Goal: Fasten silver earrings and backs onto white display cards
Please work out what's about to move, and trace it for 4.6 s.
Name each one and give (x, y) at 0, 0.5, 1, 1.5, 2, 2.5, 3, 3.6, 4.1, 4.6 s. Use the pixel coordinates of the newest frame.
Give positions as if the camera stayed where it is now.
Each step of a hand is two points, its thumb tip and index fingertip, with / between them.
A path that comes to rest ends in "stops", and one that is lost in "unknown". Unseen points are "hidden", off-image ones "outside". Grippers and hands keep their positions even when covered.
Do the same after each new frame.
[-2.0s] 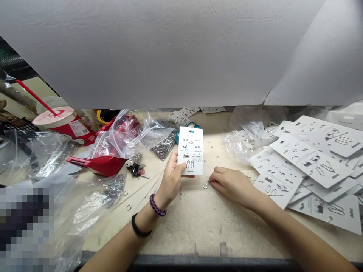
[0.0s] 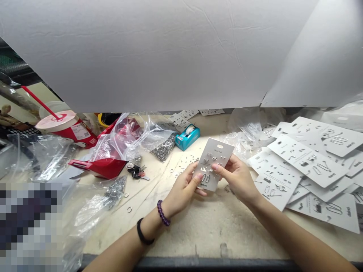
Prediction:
white earring display card: (213, 165) (198, 153) (192, 150) (203, 155) (200, 152) (167, 139) (161, 140) (169, 147) (170, 148) (171, 152)
left hand: (204, 174)/(207, 162) (194, 163)/(193, 153) (188, 159)/(187, 151) (197, 167)/(197, 157) (192, 163)/(192, 152) (167, 153)/(168, 146) (168, 154)/(167, 150) (174, 159)/(173, 153) (176, 160)/(174, 154) (180, 166)/(178, 157)
right hand: (213, 165)/(213, 158) (223, 158)/(218, 157) (217, 174)/(217, 180) (213, 169)/(212, 172) (208, 169)/(212, 166) (202, 165)/(200, 168) (205, 166)/(206, 172) (207, 169)/(207, 172) (208, 169)/(207, 172) (203, 167)/(201, 169)

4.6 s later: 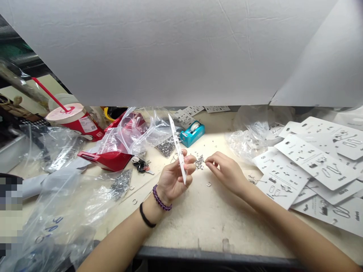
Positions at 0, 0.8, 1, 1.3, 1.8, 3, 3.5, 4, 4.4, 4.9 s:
white earring display card: (178, 148) (188, 158) (188, 159) (189, 162) (201, 170) (197, 150) (195, 153) (193, 157) (194, 161) (193, 162)
left hand: (186, 162)/(184, 153) (194, 172)/(194, 166) (197, 173)/(197, 167) (202, 177)/(198, 170) (205, 180)/(204, 169) (193, 159)/(195, 150) (199, 161)/(191, 150) (203, 170)/(204, 161) (201, 175)/(202, 169) (199, 175)/(201, 172)
right hand: (208, 164)/(205, 166) (200, 165)/(195, 168) (200, 167)/(195, 168) (197, 170)/(193, 169) (205, 174)/(203, 177) (204, 143)/(202, 146) (208, 146)/(206, 150) (214, 164)/(210, 164) (207, 174)/(214, 161) (206, 175)/(214, 173)

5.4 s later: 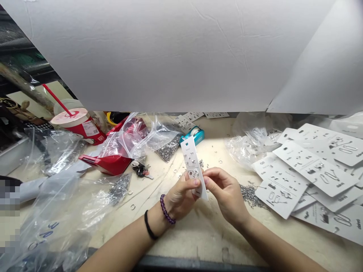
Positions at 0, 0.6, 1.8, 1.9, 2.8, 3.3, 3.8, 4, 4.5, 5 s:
white earring display card: (193, 167) (200, 170) (196, 151) (186, 144) (174, 144) (178, 148) (182, 150) (177, 148) (176, 149) (180, 148)
left hand: (201, 180)/(200, 175) (205, 183)/(207, 175) (195, 162)/(194, 156) (188, 158)/(186, 153) (180, 156)/(180, 155) (185, 160)/(184, 155) (186, 161)/(186, 157) (184, 158)/(183, 155) (183, 157)/(182, 154) (184, 158)/(184, 157)
right hand: (203, 178)/(202, 178) (203, 182)/(207, 190) (223, 165)/(215, 158) (230, 159)/(222, 155) (228, 159)/(220, 160) (226, 163)/(218, 164) (228, 162)/(219, 164) (227, 164)/(217, 166) (234, 159)/(225, 162) (238, 160)/(230, 161)

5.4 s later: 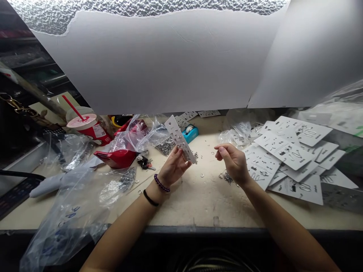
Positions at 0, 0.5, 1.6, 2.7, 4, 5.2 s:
left hand: (183, 149)/(184, 145) (180, 147)/(178, 146) (182, 148)/(181, 148) (187, 153)/(188, 152) (182, 149)/(182, 149) unknown
right hand: (221, 149)/(215, 151) (217, 156)/(211, 157) (190, 215)/(189, 214) (190, 208)/(190, 208) (190, 216)/(193, 214) (188, 228)/(188, 223)

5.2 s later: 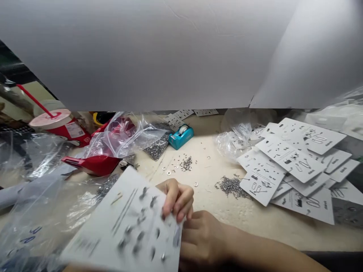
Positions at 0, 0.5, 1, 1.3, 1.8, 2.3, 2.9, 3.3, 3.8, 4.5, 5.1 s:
white earring display card: hidden hidden (112, 200) (145, 152) (156, 154) (157, 158) (158, 159) (167, 160) (170, 162) (174, 162) (170, 160)
right hand: (174, 267)/(175, 254) (172, 254)/(180, 243) (177, 244)/(184, 245) (193, 184)/(194, 185) (193, 171)/(193, 172) (201, 173)/(197, 170) (201, 171)/(200, 175) (194, 161)/(195, 166) (191, 164)/(191, 166) (193, 168)/(192, 172) (238, 142)/(237, 147)

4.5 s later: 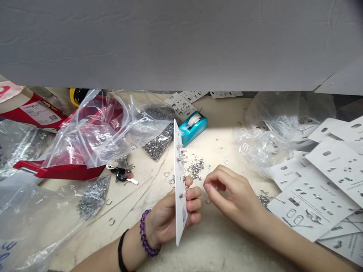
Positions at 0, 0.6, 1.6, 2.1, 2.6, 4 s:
white earring display card: (180, 180) (174, 177) (177, 186) (181, 179) (185, 183) (197, 192)
left hand: (189, 186)/(186, 185) (185, 189)/(181, 182) (188, 192)/(186, 190) (190, 188)/(186, 185) (195, 192)/(192, 189) (199, 198)/(199, 194)
right hand: (207, 186)/(205, 190) (283, 149)/(276, 156) (264, 156)/(266, 163) (262, 149)/(261, 156) (238, 173)/(234, 180) (209, 198)/(205, 202)

